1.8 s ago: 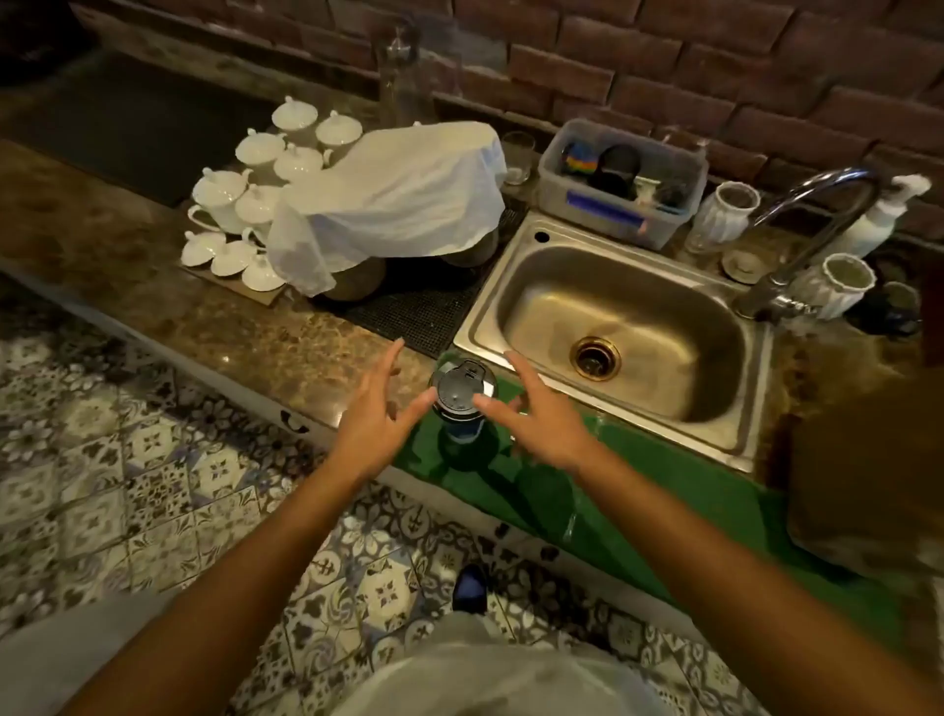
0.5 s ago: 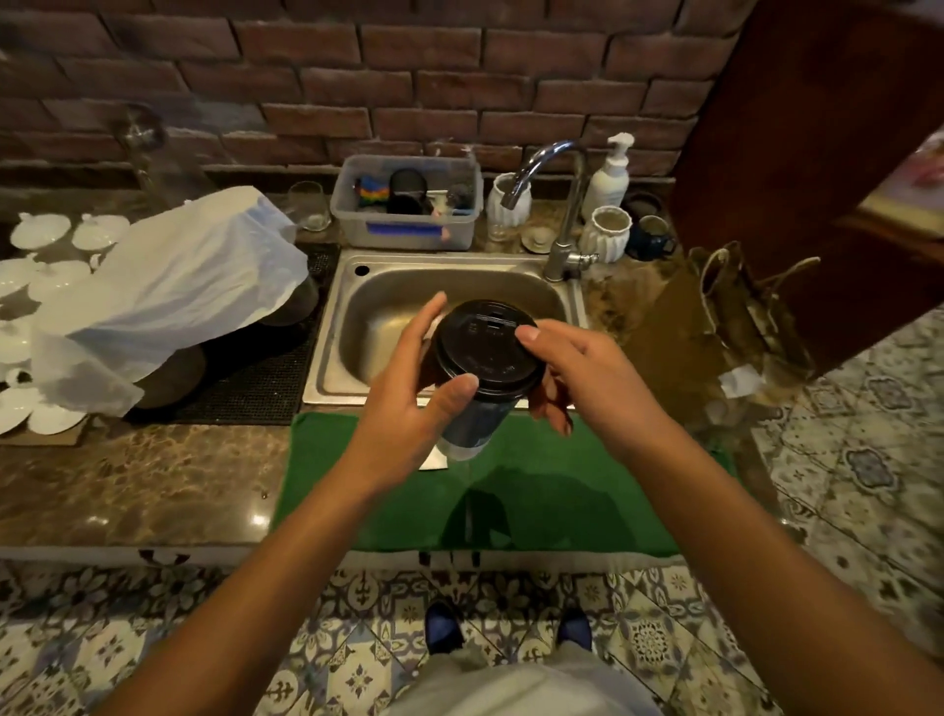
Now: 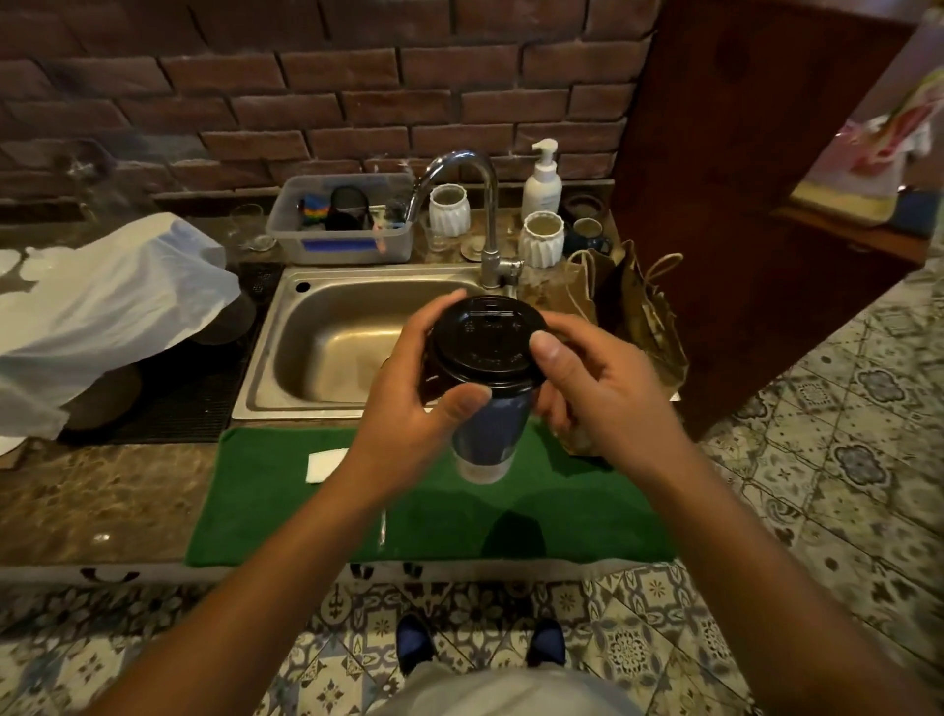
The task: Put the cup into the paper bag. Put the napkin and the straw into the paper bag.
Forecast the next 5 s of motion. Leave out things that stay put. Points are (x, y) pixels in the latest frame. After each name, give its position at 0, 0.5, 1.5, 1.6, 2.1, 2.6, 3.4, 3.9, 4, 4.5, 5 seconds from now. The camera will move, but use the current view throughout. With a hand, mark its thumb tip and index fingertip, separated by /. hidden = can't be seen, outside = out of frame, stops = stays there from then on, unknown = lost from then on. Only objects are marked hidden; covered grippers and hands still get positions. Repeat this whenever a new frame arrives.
dark cup with black lid: (488, 381) (627, 364) (707, 261) (708, 264) (647, 276) (612, 316) (580, 334) (567, 338) (580, 339) stops
brown paper bag: (627, 325) (627, 325) (609, 372) (610, 372) (611, 384) (603, 389) (607, 386) (602, 387) (604, 386) (599, 368) (599, 368)
left hand: (493, 378)/(466, 295) (653, 344)/(609, 283) (592, 323)/(567, 267) (587, 329)/(572, 270) (587, 345)/(569, 278) (578, 346)/(556, 284) (571, 347)/(555, 279) (563, 346)/(539, 285) (569, 342)/(542, 282) (499, 320)/(465, 277) (335, 412)/(309, 382)
right hand: (535, 330)/(516, 314) (664, 363)/(652, 288) (730, 262)/(742, 211) (732, 262)/(742, 214) (662, 291)/(655, 229) (630, 339)/(619, 274) (595, 355)/(603, 308) (579, 352)/(582, 306) (586, 343)/(583, 297) (530, 276)/(527, 271) (363, 378)/(366, 362)

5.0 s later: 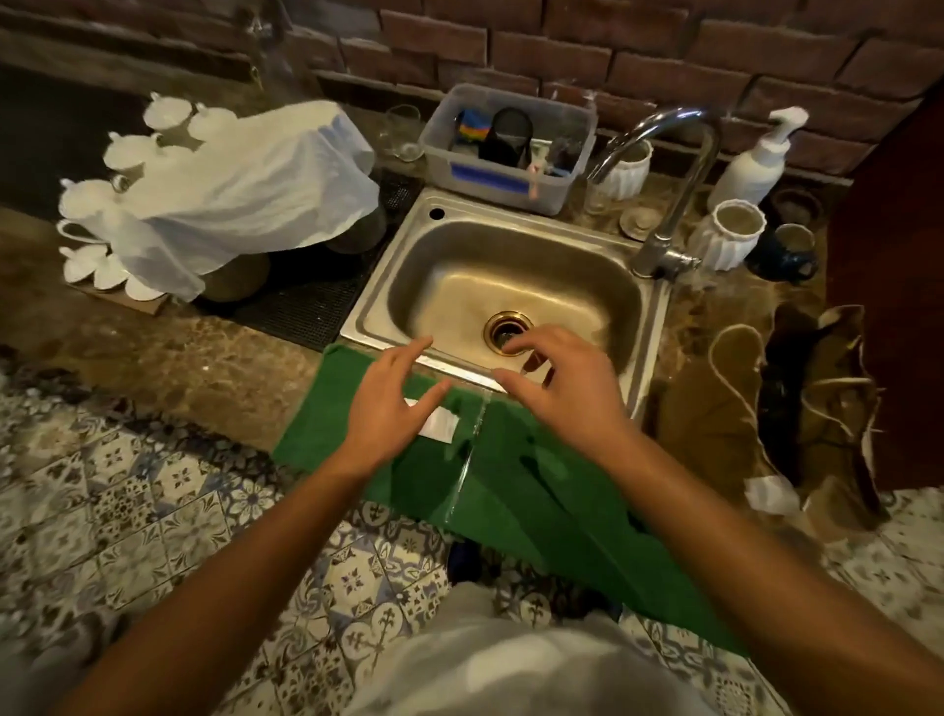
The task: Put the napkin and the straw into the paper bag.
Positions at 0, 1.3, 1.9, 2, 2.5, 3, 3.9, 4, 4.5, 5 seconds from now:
brown paper bag: (774, 421) (774, 421) (774, 421) (774, 421) (774, 421) (774, 421) (774, 421) (774, 421) (787, 451) (796, 445)
white folded napkin: (438, 424) (428, 423) (452, 356) (488, 346) (735, 383) (788, 422) (785, 443) (779, 441) (753, 466) (753, 466)
wrapped straw: (466, 461) (469, 455) (517, 404) (563, 399) outside outside outside outside (930, 426) (840, 417)
left hand: (447, 382)/(429, 339) (427, 420)/(421, 408) (452, 361)/(453, 305) (486, 354)/(498, 296) (728, 390)/(769, 315) (794, 420)/(826, 350) (823, 429)/(846, 347) (817, 423)/(835, 335) (800, 433)/(802, 342) (785, 442)/(793, 356)
right hand: (496, 369)/(502, 350) (473, 445)/(478, 458) (522, 385)/(523, 352) (565, 380)/(552, 359) outside outside (937, 433)/(914, 424) (939, 433)/(915, 424) (903, 426)/(882, 431) (812, 429)/(801, 413)

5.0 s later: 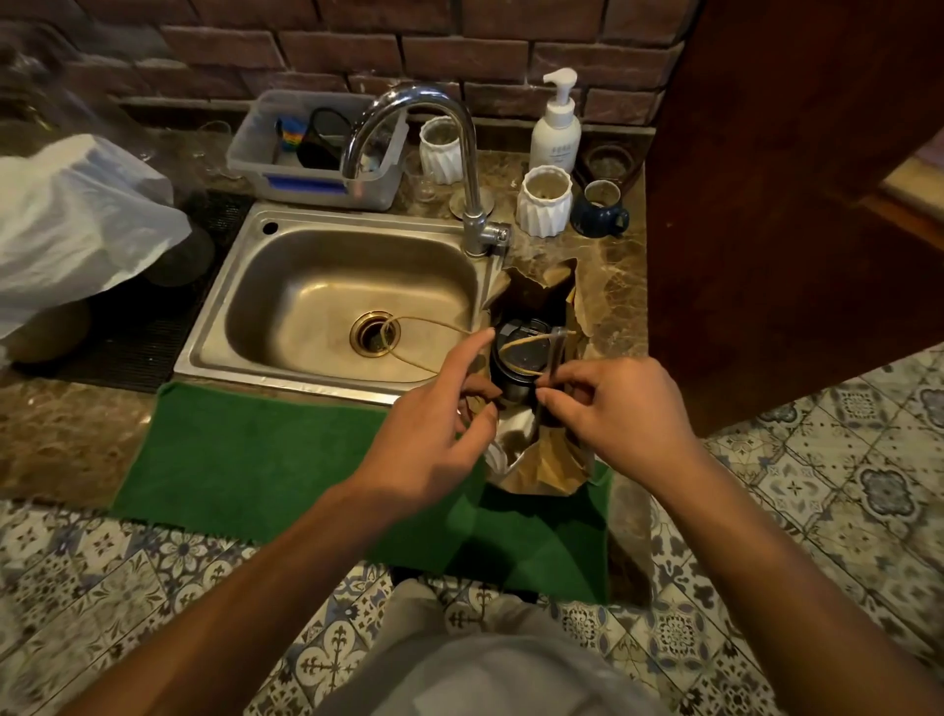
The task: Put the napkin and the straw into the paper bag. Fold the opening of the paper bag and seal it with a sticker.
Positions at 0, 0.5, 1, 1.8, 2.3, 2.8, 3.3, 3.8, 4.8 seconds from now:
brown paper bag: (540, 402) (544, 404) (546, 401) (543, 384) (530, 390) (523, 393) (501, 411) (540, 409) (514, 460)
left hand: (499, 404)/(491, 321) (484, 401)/(493, 324) (520, 457)/(453, 367) (550, 476)/(499, 369) (542, 486)/(493, 383) (491, 443)/(473, 377) (443, 416)/(449, 373) (535, 446)/(531, 414) (478, 405)/(475, 326)
right hand: (534, 385)/(537, 370) (553, 382)/(551, 366) (593, 391)/(593, 417) (535, 413)/(521, 425) (524, 394)/(523, 422) (525, 410)/(508, 421) (560, 339)/(602, 278) (512, 367)/(543, 351) (555, 405)/(524, 383)

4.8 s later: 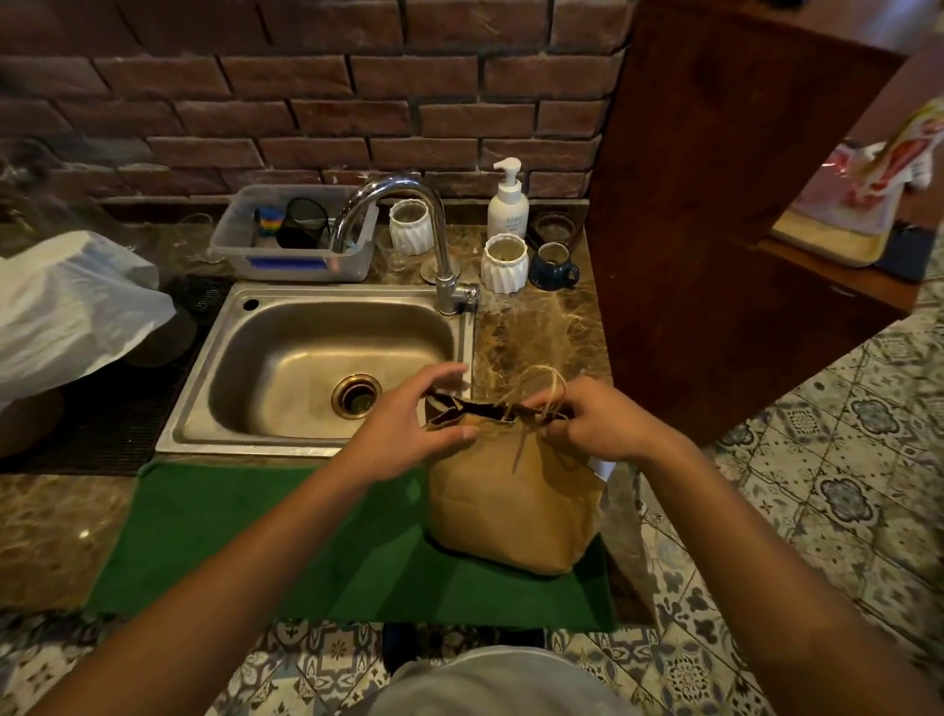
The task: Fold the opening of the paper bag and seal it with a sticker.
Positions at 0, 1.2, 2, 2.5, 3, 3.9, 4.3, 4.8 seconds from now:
brown paper bag: (513, 484) (506, 479) (511, 522) (514, 528) (508, 553) (522, 510) stops
left hand: (477, 435)/(465, 366) (442, 430)/(452, 384) (457, 446)/(463, 424) (450, 453)/(463, 428) (447, 446)/(449, 440) (486, 465)/(482, 477) (497, 465)/(473, 480) (510, 465)/(495, 481)
right hand: (543, 429)/(514, 412) (564, 438)/(559, 407) (571, 454)/(568, 434) (579, 461)/(570, 417) (577, 458)/(563, 451) (572, 474)/(563, 472) (503, 452)/(531, 473) (501, 449)/(511, 446)

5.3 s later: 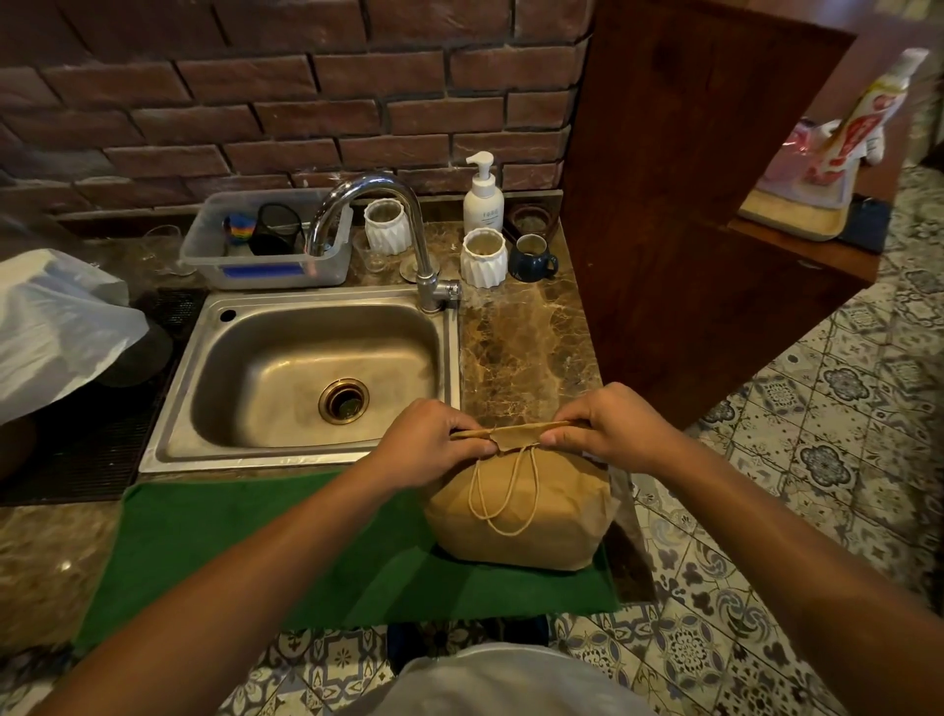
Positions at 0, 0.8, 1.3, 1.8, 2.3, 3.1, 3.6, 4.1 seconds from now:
brown paper bag: (521, 499) (522, 499) (521, 513) (512, 498) (516, 497) (500, 484) (508, 484) (509, 485)
left hand: (497, 444)/(493, 445) (458, 438)/(467, 434) (481, 458)/(482, 442) (482, 451)/(478, 457) (487, 448)/(484, 451) (465, 447)/(462, 446) (474, 450)/(468, 446) (477, 448)/(469, 449)
right hand: (538, 434)/(541, 435) (566, 428)/(570, 439) (483, 436)/(490, 441) (530, 434)/(532, 429) (569, 429)/(574, 442) (627, 431)/(634, 446) (617, 416)/(615, 426) (615, 406)/(614, 404)

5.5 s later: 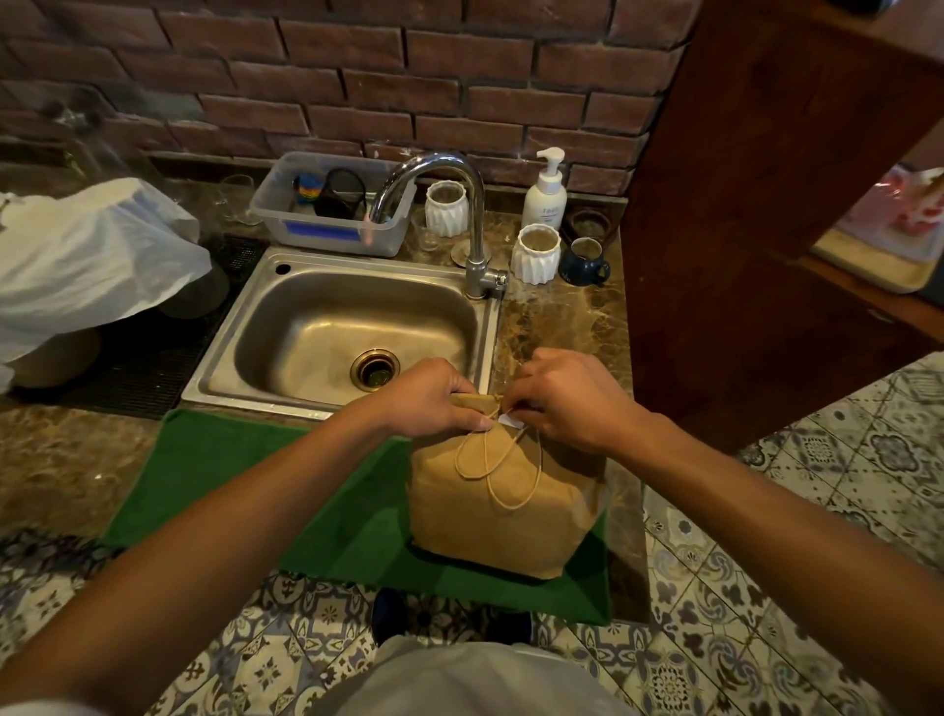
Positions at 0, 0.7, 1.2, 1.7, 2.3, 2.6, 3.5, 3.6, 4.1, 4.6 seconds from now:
left hand: (493, 424)/(468, 430) (487, 431)/(473, 434) (491, 434)/(479, 437) (493, 429)/(479, 431) (498, 428)/(481, 433) (494, 429)/(483, 433) (493, 430)/(476, 437) (493, 432)/(479, 436) (499, 435)/(480, 438) (475, 425)/(452, 441)
right hand: (510, 415)/(504, 405) (508, 421)/(519, 378) (503, 413)/(511, 424) (513, 406)/(518, 400) (502, 421)/(508, 412) (498, 427)/(505, 422) (498, 430)/(505, 423) (496, 431)/(503, 424) (485, 436)/(504, 433) (485, 430)/(501, 436)

